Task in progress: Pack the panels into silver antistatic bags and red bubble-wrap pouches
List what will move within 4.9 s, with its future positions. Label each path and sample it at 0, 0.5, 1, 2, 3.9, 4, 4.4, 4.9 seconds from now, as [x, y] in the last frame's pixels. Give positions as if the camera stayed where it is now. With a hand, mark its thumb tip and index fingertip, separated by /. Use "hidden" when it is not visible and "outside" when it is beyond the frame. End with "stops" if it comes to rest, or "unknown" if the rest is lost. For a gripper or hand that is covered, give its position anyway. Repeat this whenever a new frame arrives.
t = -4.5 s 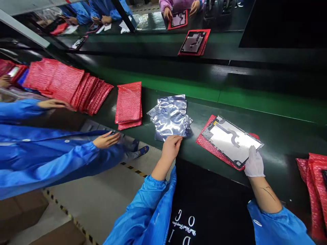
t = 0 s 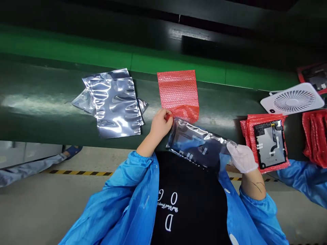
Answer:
tablet display panel: [198, 146] [194, 150] [190, 154] [186, 146] [217, 118] [217, 118] hidden hidden
silver antistatic bag: [199, 146] [196, 151] [193, 156] [186, 145] [198, 115] [198, 115] [198, 115] [189, 119]
red bubble-wrap pouch: [178, 95] [177, 96] [179, 98] [180, 88] [187, 85] [186, 81] [194, 99] [194, 87]
left hand: [170, 117]/[170, 117] [171, 116]/[169, 117] [172, 112]/[166, 118] [168, 109]/[170, 106] unknown

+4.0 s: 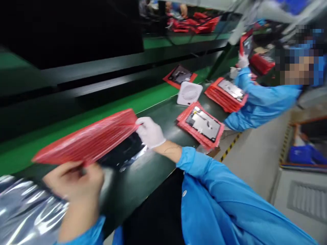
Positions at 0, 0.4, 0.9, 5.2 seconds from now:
silver antistatic bag: [125, 154] [125, 154] [132, 160] hidden
red bubble-wrap pouch: [87, 141] [117, 144] [115, 131] outside
silver antistatic bag: [26, 214] [26, 214] [26, 214] outside
left hand: [94, 161]/[82, 162] [101, 172]/[96, 178] [117, 166]/[114, 170] [74, 238]/[73, 231]
right hand: [134, 127]/[134, 124] [142, 137]/[143, 137] [148, 142]/[149, 143] unknown

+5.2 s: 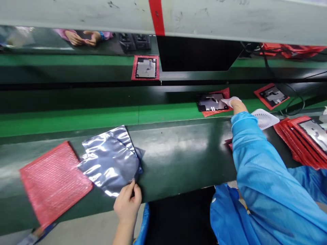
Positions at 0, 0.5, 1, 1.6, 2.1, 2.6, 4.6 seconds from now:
tablet display panel: hidden [201, 104] [193, 128] [180, 170] [169, 156] [177, 162] hidden
silver antistatic bag: [109, 165] [109, 167] [124, 167] [139, 169] [165, 160] [179, 161] hidden
red bubble-wrap pouch: hidden [201, 113] [199, 131] [196, 160] [195, 170] hidden [172, 131]
silver antistatic bag: hidden hidden hidden hidden [144, 170] [152, 165] [152, 165]
left hand: [135, 186]/[136, 181] [133, 181]/[132, 175] [147, 166]/[148, 155] [166, 169]/[164, 153] [189, 169]/[192, 160] [207, 188]/[208, 183] [162, 138]/[153, 133]

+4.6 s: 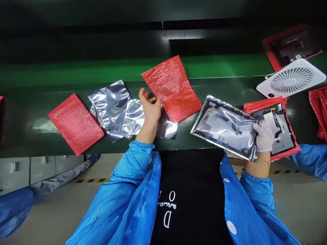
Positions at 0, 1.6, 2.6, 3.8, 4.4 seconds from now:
silver antistatic bag: hidden hidden [193, 151] [193, 146] [197, 139]
red bubble-wrap pouch: [172, 88] [185, 87] [195, 119] [197, 116] [200, 110]
left hand: [160, 95]/[150, 89] [187, 118]/[182, 125] [179, 145]/[176, 147] [183, 130]/[184, 131] [186, 131]/[184, 133]

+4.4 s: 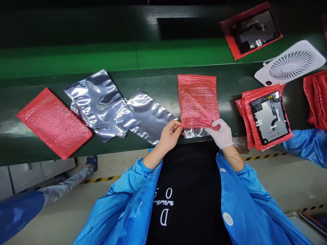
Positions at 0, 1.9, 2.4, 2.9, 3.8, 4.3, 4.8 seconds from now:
red bubble-wrap pouch: [198, 101] [171, 46] [170, 57] [180, 94] [34, 127] [58, 124] [16, 121]
silver antistatic bag: [147, 118] [147, 118] [147, 118] [147, 118] [147, 118] [134, 126] [113, 111]
right hand: [204, 127]/[212, 126] [211, 25]/[209, 20] [215, 23]/[212, 29] [192, 99]/[195, 84] [202, 129]/[202, 123] [168, 136]/[164, 125] [158, 117]/[147, 110]

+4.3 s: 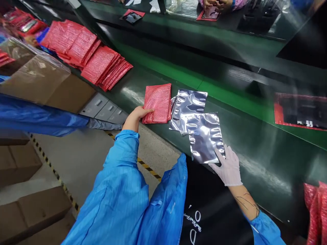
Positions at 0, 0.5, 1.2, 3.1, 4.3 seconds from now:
red bubble-wrap pouch: [157, 103] [151, 93] [154, 94] stops
silver antistatic bag: [205, 137] [198, 119] [208, 123] [205, 102] [210, 105]
tablet display panel: [303, 112] [303, 112] [289, 105] [235, 138] [238, 129]
red bubble-wrap pouch: [279, 111] [279, 111] [265, 101] [222, 145] [258, 123]
left hand: [156, 112]/[149, 111] [154, 90]/[147, 93] [214, 127]/[211, 126] [216, 109]/[218, 108] [224, 113]/[229, 104]
right hand: [211, 160]/[215, 149] [214, 140]/[210, 129] [279, 122]/[288, 115] [262, 139]/[260, 140] [263, 140]/[259, 132]

